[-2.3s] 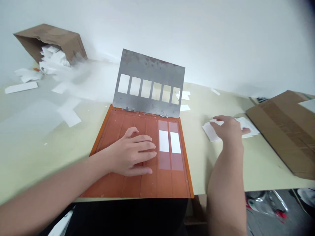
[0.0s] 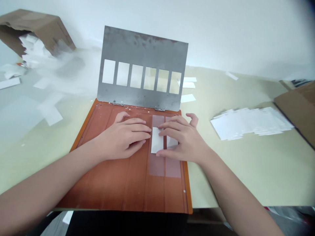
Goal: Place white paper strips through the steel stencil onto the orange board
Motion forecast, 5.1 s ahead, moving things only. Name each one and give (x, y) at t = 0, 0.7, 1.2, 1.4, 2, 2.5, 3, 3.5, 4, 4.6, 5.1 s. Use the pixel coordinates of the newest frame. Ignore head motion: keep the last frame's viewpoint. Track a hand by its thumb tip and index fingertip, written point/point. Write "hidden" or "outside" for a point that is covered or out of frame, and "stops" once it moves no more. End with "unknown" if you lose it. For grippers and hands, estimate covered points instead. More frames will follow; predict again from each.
left hand: (144, 138)/(149, 140) (145, 139)/(150, 140) (147, 148)/(156, 146) (147, 154)/(156, 147) (155, 154)/(154, 148) (152, 144)/(152, 149) (148, 141)/(153, 148) (144, 138)/(151, 143) (148, 156)/(154, 155) (149, 159)/(154, 155) (151, 163)/(154, 155)
right hand: (155, 153)/(162, 138) (154, 153)/(161, 138) (154, 155)/(159, 136) (154, 173)/(154, 124) (157, 147)/(161, 142) (159, 142)/(164, 143) (157, 134)/(163, 138) stops

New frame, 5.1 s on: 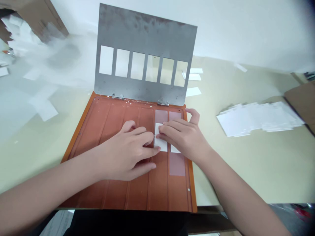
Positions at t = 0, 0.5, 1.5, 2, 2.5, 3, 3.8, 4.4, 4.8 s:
left hand: (154, 161)/(156, 152) (158, 170)/(155, 156) (157, 171)/(160, 153) (156, 172)/(161, 154) (156, 172)/(160, 154) (156, 173)/(160, 154) (158, 176)/(162, 152) stops
right hand: (160, 129)/(165, 135) (161, 129)/(165, 135) (171, 126)/(162, 128) (168, 123)/(166, 115) (165, 125)/(164, 125) (164, 132)/(163, 137) (167, 132)/(164, 141) (168, 133)/(164, 140) (168, 134)/(163, 138)

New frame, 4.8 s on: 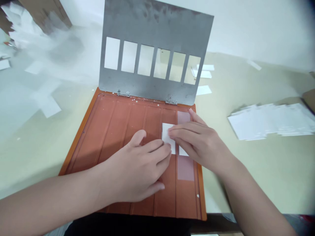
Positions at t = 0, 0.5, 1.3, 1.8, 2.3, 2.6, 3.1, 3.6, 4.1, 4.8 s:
left hand: (166, 179)/(168, 155) (167, 186)/(170, 153) stops

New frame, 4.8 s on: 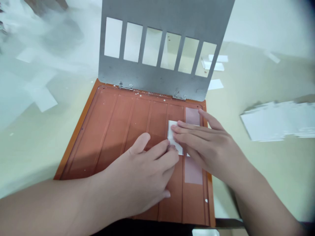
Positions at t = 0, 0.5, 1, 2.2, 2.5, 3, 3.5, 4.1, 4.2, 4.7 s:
white paper strip with translucent film: (175, 138) (175, 139) (175, 138) (174, 138) (185, 138) (251, 122) hidden hidden hidden hidden
white paper strip with translucent film: (188, 154) (188, 154) (188, 154) (188, 154) (188, 154) (188, 154) (188, 154) (188, 154) (188, 154) (205, 142)
left hand: (171, 190)/(172, 158) (172, 189)/(173, 158) (168, 186)/(170, 158) (166, 165)/(167, 159) (174, 171)/(175, 166) (176, 161)/(176, 160) (179, 149)/(177, 146) (180, 167)/(187, 160) (180, 170)/(188, 162) (177, 170)/(188, 162)
right hand: (183, 138)/(174, 142) (184, 138)/(173, 142) (185, 142)/(174, 145) (178, 129)/(178, 126) (197, 128)/(194, 125) (257, 110)/(246, 105) (213, 121)/(206, 119) (201, 141)/(199, 129) (200, 140)/(199, 128) (195, 156)/(192, 129)

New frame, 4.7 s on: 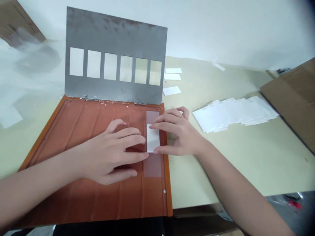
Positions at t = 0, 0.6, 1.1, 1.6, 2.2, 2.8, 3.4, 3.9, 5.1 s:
left hand: (134, 167)/(146, 159) (134, 172)/(146, 161) (135, 171)/(146, 160) (135, 173)/(145, 161) (135, 195)/(149, 175) (134, 196)/(148, 177) (138, 185)/(151, 166) (140, 170)/(151, 144) (141, 182)/(155, 151)
right hand: (152, 153)/(151, 130) (150, 155)/(152, 133) (151, 156)/(152, 133) (152, 149)/(152, 134) (152, 149)/(152, 134) (156, 137)/(152, 135) (158, 135)/(151, 135) (154, 143)/(151, 135) (152, 142)/(151, 134)

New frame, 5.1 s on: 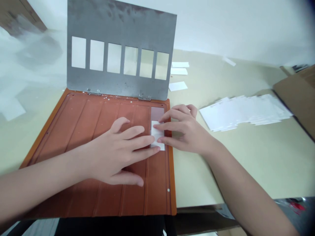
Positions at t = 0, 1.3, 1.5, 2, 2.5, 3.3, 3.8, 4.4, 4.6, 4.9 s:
left hand: (145, 180)/(160, 148) (147, 181)/(158, 147) (147, 181)/(158, 147) (147, 181)/(158, 148) (147, 180)/(159, 148) (146, 181)/(158, 149) (146, 182)/(157, 149) (146, 182)/(159, 149) (146, 182)/(158, 148) (148, 189)/(157, 148)
right hand: (156, 139)/(155, 131) (158, 136)/(155, 131) (158, 137)/(156, 131) (158, 137)/(156, 131) (158, 137)/(155, 131) (159, 129)/(158, 118) (161, 123)/(159, 120) (162, 126)/(160, 131) (161, 131)/(162, 136) (162, 131)/(163, 138)

